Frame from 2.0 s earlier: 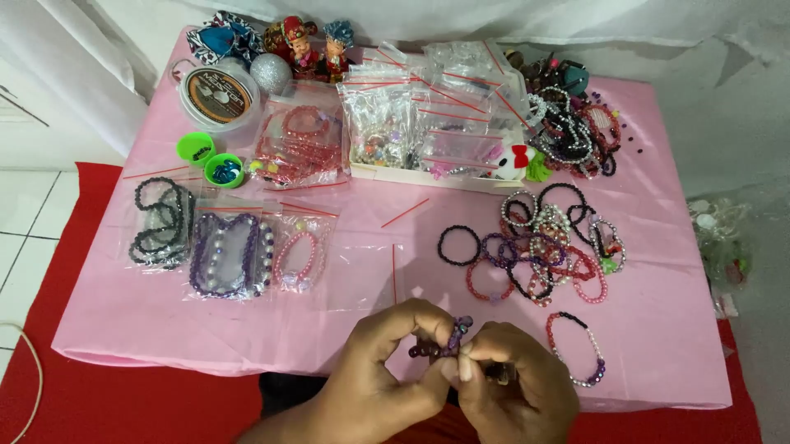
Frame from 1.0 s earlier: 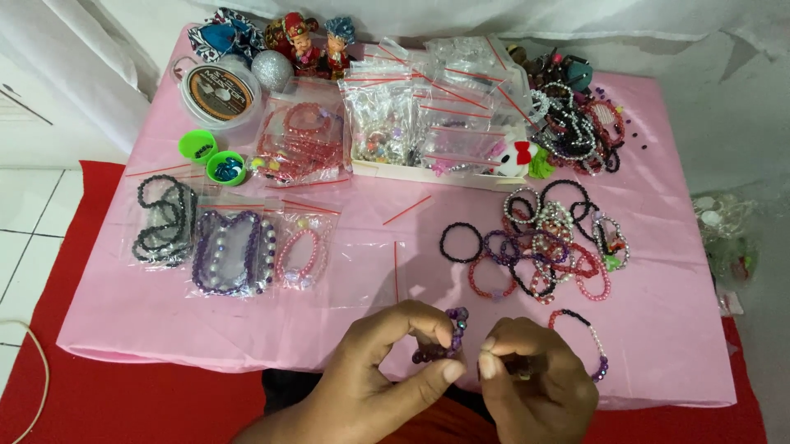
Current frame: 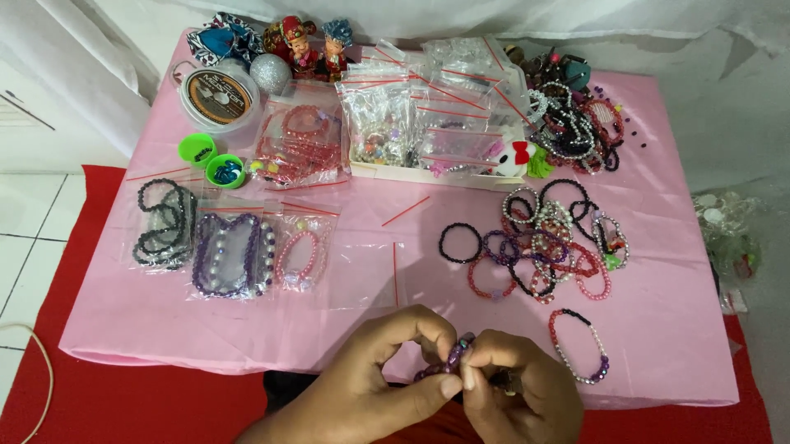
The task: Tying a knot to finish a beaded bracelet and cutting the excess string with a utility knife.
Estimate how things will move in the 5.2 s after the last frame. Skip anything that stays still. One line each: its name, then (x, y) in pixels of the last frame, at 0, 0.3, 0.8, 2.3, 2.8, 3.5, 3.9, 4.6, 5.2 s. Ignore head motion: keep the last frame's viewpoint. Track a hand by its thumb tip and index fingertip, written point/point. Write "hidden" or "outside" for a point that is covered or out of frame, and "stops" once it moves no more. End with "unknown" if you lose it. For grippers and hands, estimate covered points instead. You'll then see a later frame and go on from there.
purple beaded bracelet: (451, 356) (447, 345) (451, 350) (447, 356) (448, 356) (448, 354) (443, 338) (455, 323) (468, 341)
pale yellow utility knife: (505, 381) (501, 389) (500, 393) (484, 402) (485, 404) (488, 404) (503, 390) (495, 366) (505, 374)
left hand: (459, 378)/(448, 362) (453, 365)/(448, 357) (454, 364)/(447, 370) (445, 373)/(444, 370) (447, 373)/(444, 371) (448, 371)/(445, 365) (446, 363)/(451, 341) (430, 336)/(439, 327) (438, 349)/(442, 332)
right hand: (469, 368)/(464, 370) (465, 362)/(460, 371) (465, 370)/(461, 374) (473, 403)/(481, 402) (475, 403)/(481, 402) (482, 405)/(490, 400) (501, 371)/(512, 371) (484, 331)/(471, 346) (504, 342)/(491, 350)

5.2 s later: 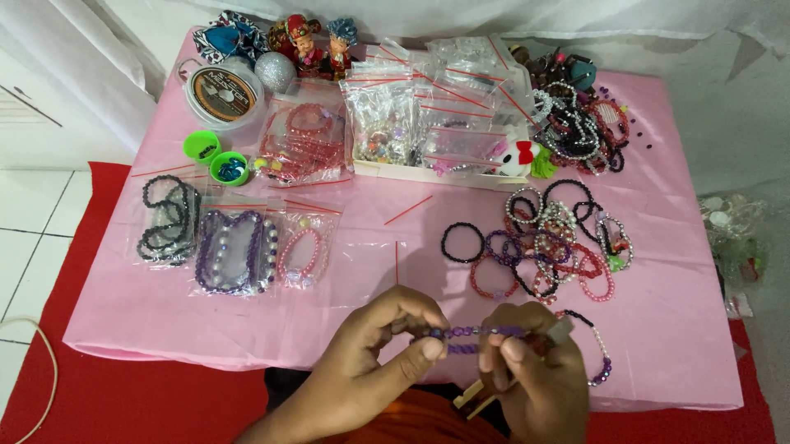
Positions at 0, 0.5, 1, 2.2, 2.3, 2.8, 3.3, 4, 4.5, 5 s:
purple beaded bracelet: (469, 338) (467, 345) (469, 359) (476, 358) (480, 357) (461, 343) (465, 346) (456, 350) stops
pale yellow utility knife: (506, 371) (495, 371) (553, 385) (533, 368) (530, 367) (535, 383) (534, 393) (508, 394) (486, 413) (483, 413)
left hand: (439, 345)/(443, 328) (454, 373)/(452, 355) (452, 365)/(462, 352) (467, 374)/(469, 354) (469, 374)/(470, 363) (463, 371)/(461, 355) (466, 373)/(462, 359) (452, 373)/(453, 364) (445, 378)/(443, 366) (449, 378)/(445, 368)
right hand: (505, 340)/(493, 347) (477, 324)/(471, 286) (521, 363)/(515, 361) (503, 348)/(488, 334) (499, 347)/(483, 337) (486, 365)/(478, 359) (490, 375)/(480, 361) (481, 395)/(510, 408) (472, 398)/(469, 430) (477, 413)/(473, 394)

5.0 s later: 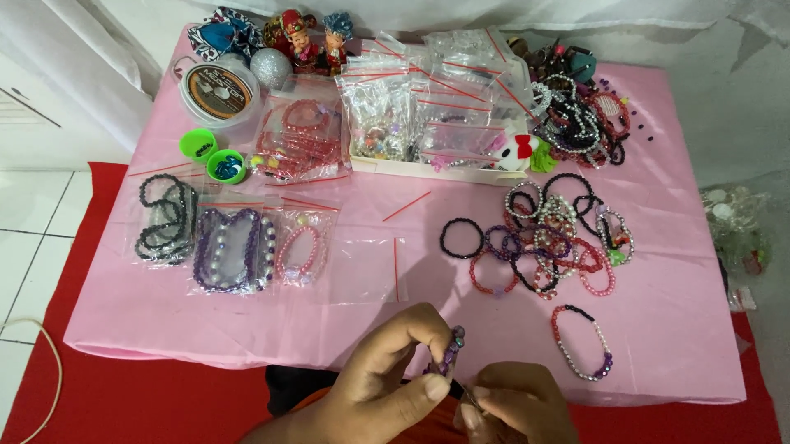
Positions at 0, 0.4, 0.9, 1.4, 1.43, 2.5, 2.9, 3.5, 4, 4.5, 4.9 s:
purple beaded bracelet: (448, 352) (448, 352) (446, 352) (442, 348) (442, 348) (442, 330) (426, 311) (462, 288) (508, 278) (525, 256) (503, 344)
pale yellow utility knife: (483, 409) (482, 411) (482, 410) (479, 404) (479, 404) (472, 340) (490, 315) (451, 315) stops
clear zip bag with red strip: (367, 270) (367, 270) (367, 270) (367, 270) (367, 270) (367, 270) (367, 270) (367, 270) (373, 267) (407, 272) (452, 334)
left hand: (444, 376)/(441, 366) (446, 381)/(442, 366) (446, 382)/(442, 367) (449, 378)/(443, 363) (450, 377)/(444, 363) (424, 349)/(432, 336) (416, 333)/(419, 321) (379, 271)/(376, 250) (381, 267)/(370, 255) (406, 284)/(374, 274) (447, 329)/(396, 316)
right hand: (476, 410)/(472, 390) (475, 412)/(478, 390) (474, 409)/(479, 389) (478, 408)/(476, 389) (478, 408)/(476, 389) (464, 336)/(462, 331) (424, 318)/(418, 309) (484, 295)/(477, 289) (514, 285)/(510, 280) (544, 280)/(540, 247) (557, 353)/(520, 317)

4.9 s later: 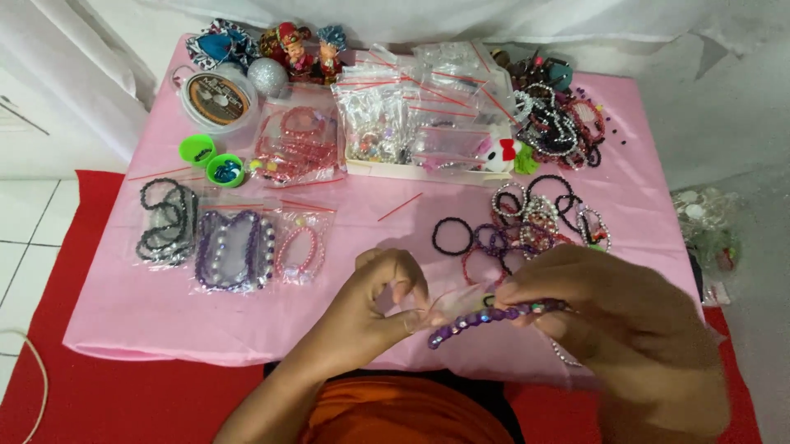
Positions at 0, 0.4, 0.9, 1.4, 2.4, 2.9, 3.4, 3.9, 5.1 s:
purple beaded bracelet: (494, 317) (484, 323) (468, 281) (438, 305) (434, 304) hidden hidden hidden (418, 297)
clear zip bag with red strip: (451, 305) (435, 325) (437, 309) (431, 307) (432, 301) (422, 322) (417, 329) (417, 327) (425, 279)
left hand: (443, 314)/(397, 303) (431, 324)/(389, 315) (412, 303)/(415, 292) (419, 290)/(411, 283) (407, 289)/(408, 283) (415, 311)/(415, 309) (408, 319)/(407, 320) (387, 301)/(396, 309) (356, 280)/(388, 243)
right hand: (540, 320)/(508, 293) (538, 328)/(502, 297) (512, 266)/(482, 240) (455, 278)/(433, 263) (459, 297)/(454, 298) (428, 319)/(425, 308) (425, 323)/(421, 327) (437, 329)/(432, 328) (439, 305)/(437, 302)

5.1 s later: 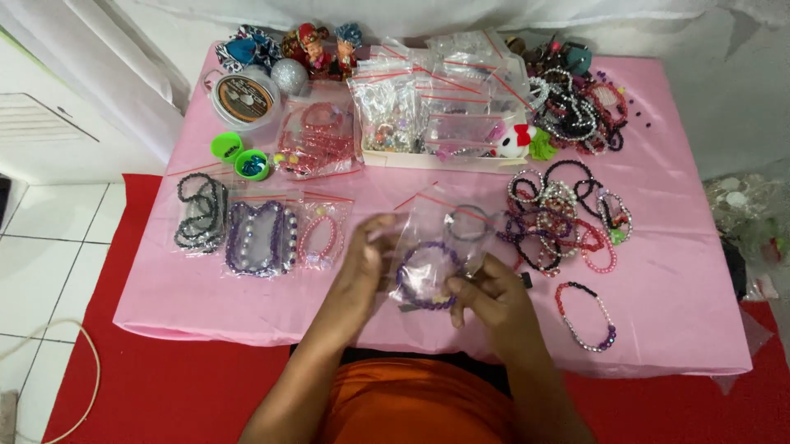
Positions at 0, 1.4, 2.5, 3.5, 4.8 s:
purple beaded bracelet: (430, 274) (253, 238) stops
clear zip bag with red strip: (434, 254) (253, 236) (259, 230) stops
clear zip bag with red strip: (407, 189) (407, 189) (403, 195) (432, 245) (413, 257)
left hand: (367, 252)/(401, 223) (228, 240)/(207, 224) (406, 223)/(400, 186) (388, 257)/(402, 239) (423, 290)/(409, 292)
right hand: (451, 283)/(449, 281) (477, 274)/(469, 271) (467, 279)/(461, 278) (464, 269)/(464, 270) (413, 298)/(420, 291)

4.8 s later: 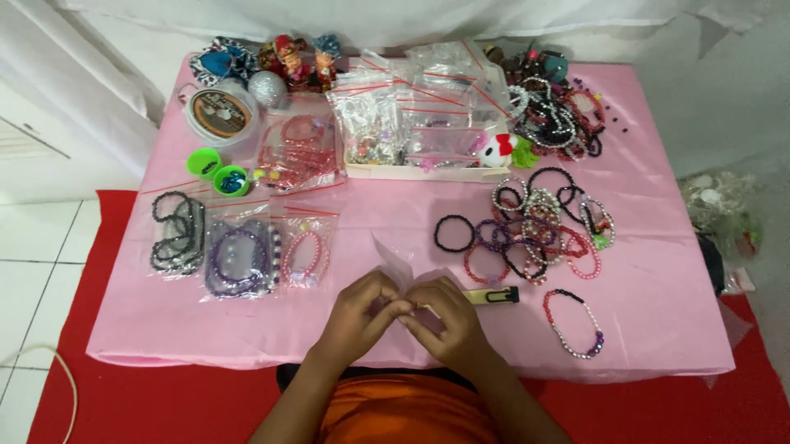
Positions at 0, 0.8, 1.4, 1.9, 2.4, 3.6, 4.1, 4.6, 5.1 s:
clear zip bag with red strip: (397, 271) (390, 274) (397, 271) (388, 271) (388, 254) (389, 280) (415, 291) (397, 277) (386, 258)
left hand: (409, 304)/(395, 306) (401, 293)/(384, 313) (362, 277)/(351, 237) (348, 266)/(333, 250) (348, 270)/(320, 251) (371, 276)/(366, 275) (380, 288)/(363, 239) (370, 282)/(348, 267) (360, 259)/(341, 253)
right hand: (399, 314)/(406, 306) (416, 296)/(407, 300) (444, 297)/(435, 287) (404, 313)/(430, 303) (425, 300)/(416, 296) (408, 301)/(400, 295) (460, 322)/(443, 319) (429, 300)/(422, 294) (534, 299)/(521, 285)

